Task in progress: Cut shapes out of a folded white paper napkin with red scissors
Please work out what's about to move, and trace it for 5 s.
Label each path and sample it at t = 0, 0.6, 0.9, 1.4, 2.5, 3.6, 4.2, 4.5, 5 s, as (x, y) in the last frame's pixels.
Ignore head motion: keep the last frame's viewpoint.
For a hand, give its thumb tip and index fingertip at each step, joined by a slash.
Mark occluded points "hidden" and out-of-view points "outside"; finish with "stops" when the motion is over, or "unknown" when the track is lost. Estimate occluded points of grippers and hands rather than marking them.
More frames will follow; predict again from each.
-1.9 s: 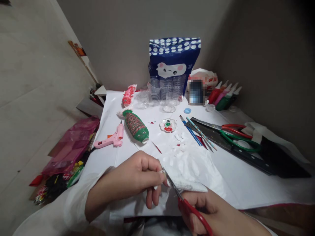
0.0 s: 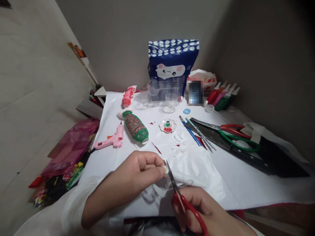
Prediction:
small red-handled scissors: (179, 195) (180, 193) (180, 192) (179, 190) (190, 197) (188, 194) stops
left hand: (168, 171)/(163, 178) (168, 167)/(164, 175) (169, 167)/(164, 175) (170, 165)/(165, 174) (169, 178)/(162, 184) (170, 168)/(165, 173) (170, 168)/(164, 172) (173, 169)/(164, 170) (171, 169)/(164, 173)
right hand: (177, 215)/(185, 224) (181, 213)/(182, 222) (184, 213)/(185, 220) (177, 209)/(187, 218) (191, 225)/(211, 221) (185, 216)/(205, 220) (181, 214)/(202, 216) (180, 215)/(203, 214) (186, 214)/(204, 216)

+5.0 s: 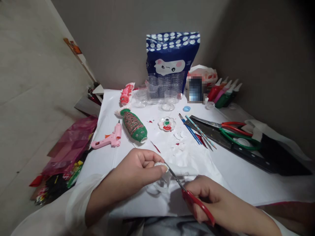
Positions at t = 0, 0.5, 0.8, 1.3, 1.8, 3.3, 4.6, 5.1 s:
small red-handled scissors: (186, 193) (212, 158) (193, 162) (194, 131) (187, 126) (218, 153) (200, 202) (178, 191)
folded white paper napkin: (166, 178) (172, 175) (171, 182) (174, 176) (174, 176) (185, 180) (153, 172) (155, 170)
small white paper cutout: hidden (165, 163) (170, 171) (184, 138) (180, 134) stops
left hand: (170, 170)/(163, 174) (168, 162)/(167, 173) (174, 172)/(170, 187) (168, 163)/(170, 166) (159, 172)/(166, 155) (163, 159)/(163, 162) (172, 156)/(171, 148) (169, 151)/(167, 140)
right hand: (185, 216)/(204, 218) (200, 172)/(197, 175) (174, 172)/(174, 157) (191, 139)/(189, 133) (192, 130)/(188, 128) (197, 158)/(202, 150) (198, 222)/(201, 223) (177, 207)/(174, 219)

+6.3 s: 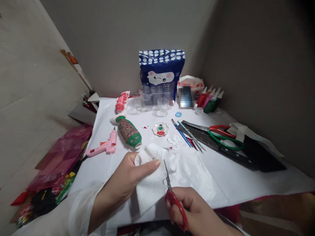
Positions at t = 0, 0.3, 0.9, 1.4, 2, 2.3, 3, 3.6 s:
small red-handled scissors: (171, 193) (171, 192) (172, 190) (170, 190) (171, 189) (173, 189) (176, 195) (176, 198)
folded white paper napkin: (151, 180) (152, 183) (153, 182) (150, 183) (150, 185) (149, 184) (149, 187) (152, 190)
left hand: (163, 159)/(163, 159) (163, 165)/(159, 170) (164, 162)/(163, 164) (163, 163)/(161, 165) (165, 166)/(160, 174) (165, 167)/(162, 173) (165, 173)/(161, 172) (174, 178)/(171, 174)
right hand: (169, 211)/(178, 219) (171, 205)/(176, 218) (166, 206)/(177, 215) (171, 206)/(178, 215) (172, 203)/(175, 212) (171, 202)/(181, 213) (172, 216)/(185, 222) (174, 217)/(189, 221)

